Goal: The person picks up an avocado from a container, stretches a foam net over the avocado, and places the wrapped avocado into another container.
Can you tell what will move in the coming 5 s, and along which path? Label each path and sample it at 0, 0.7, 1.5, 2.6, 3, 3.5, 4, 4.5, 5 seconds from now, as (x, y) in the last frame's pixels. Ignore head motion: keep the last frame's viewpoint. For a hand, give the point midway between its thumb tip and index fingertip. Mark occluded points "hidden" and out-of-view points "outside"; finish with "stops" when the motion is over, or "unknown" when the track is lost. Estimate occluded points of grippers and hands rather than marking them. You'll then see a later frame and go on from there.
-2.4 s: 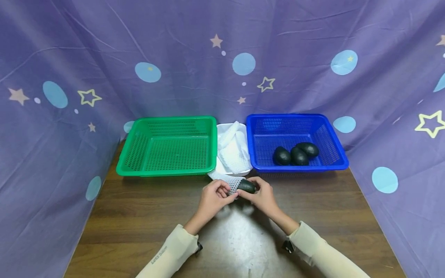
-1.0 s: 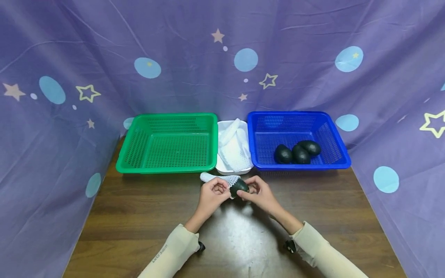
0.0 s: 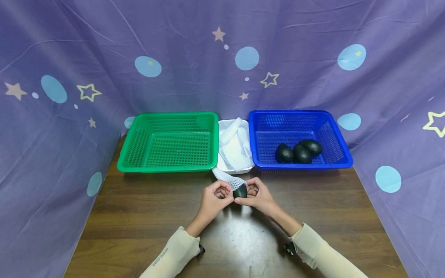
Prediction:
dark green avocado: (239, 190) (237, 190) (235, 192) (235, 180) (234, 178) (234, 175) (234, 171) (233, 169) (233, 167)
white foam net: (230, 180) (230, 182) (232, 185) (234, 177) (233, 175) (234, 172) (234, 170) (232, 168) (233, 167)
left hand: (226, 193) (224, 189) (223, 189) (227, 184) (226, 183) (227, 180) (226, 175) (224, 172) (224, 170)
right hand: (235, 192) (235, 193) (237, 200) (238, 196) (236, 193) (236, 190) (236, 189) (236, 184) (237, 182)

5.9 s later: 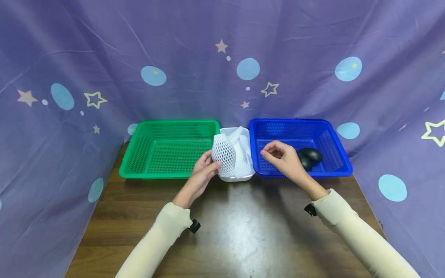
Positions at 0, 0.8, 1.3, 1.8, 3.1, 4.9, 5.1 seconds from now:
dark green avocado: (224, 154) (208, 130) (189, 120) (187, 131) (170, 141) (161, 149) (156, 152)
white foam net: (224, 155) (208, 130) (189, 120) (187, 131) (170, 141) (162, 148) (156, 152)
left hand: (214, 156) (197, 131) (182, 123) (180, 133) (160, 142) (155, 144) (152, 139)
right hand: (258, 153) (268, 139) (272, 147) (276, 151) (277, 158) stops

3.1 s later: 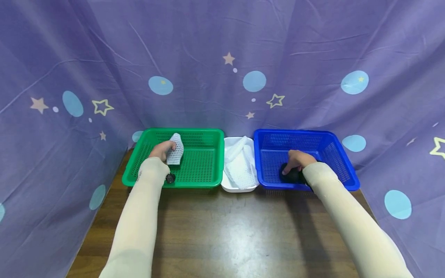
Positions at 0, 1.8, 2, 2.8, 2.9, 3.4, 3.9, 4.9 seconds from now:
dark green avocado: (175, 150) (166, 158) (160, 161) stops
white foam net: (175, 150) (167, 157) (160, 161) stops
dark green avocado: (289, 173) (287, 173) (287, 173) (288, 173) (288, 173) (288, 172) (287, 170) (279, 171)
left hand: (165, 150) (160, 152) (157, 147) (211, 144) (216, 149) (227, 161) (228, 164) (233, 165)
right hand: (282, 169) (281, 171) (282, 172) (283, 173) (283, 173) (282, 172) (282, 168) (272, 172)

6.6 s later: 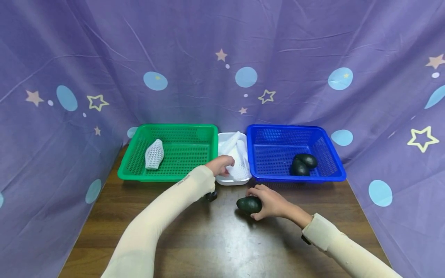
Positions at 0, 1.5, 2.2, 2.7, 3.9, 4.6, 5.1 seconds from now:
white foam net: (238, 166) (238, 166) (237, 163) (238, 161) (236, 159) (237, 168) (232, 190)

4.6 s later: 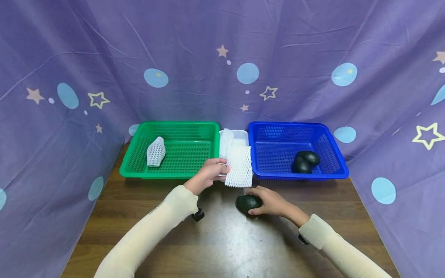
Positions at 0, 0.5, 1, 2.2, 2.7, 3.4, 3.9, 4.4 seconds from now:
white foam net: (238, 166) (234, 188) (230, 194) (232, 192) (236, 193) stops
left hand: (225, 166) (221, 187) (217, 192) (223, 192) (229, 193) (221, 190) stops
right hand: (242, 203) (241, 203) (242, 203) (227, 204) (231, 197) (239, 191) stops

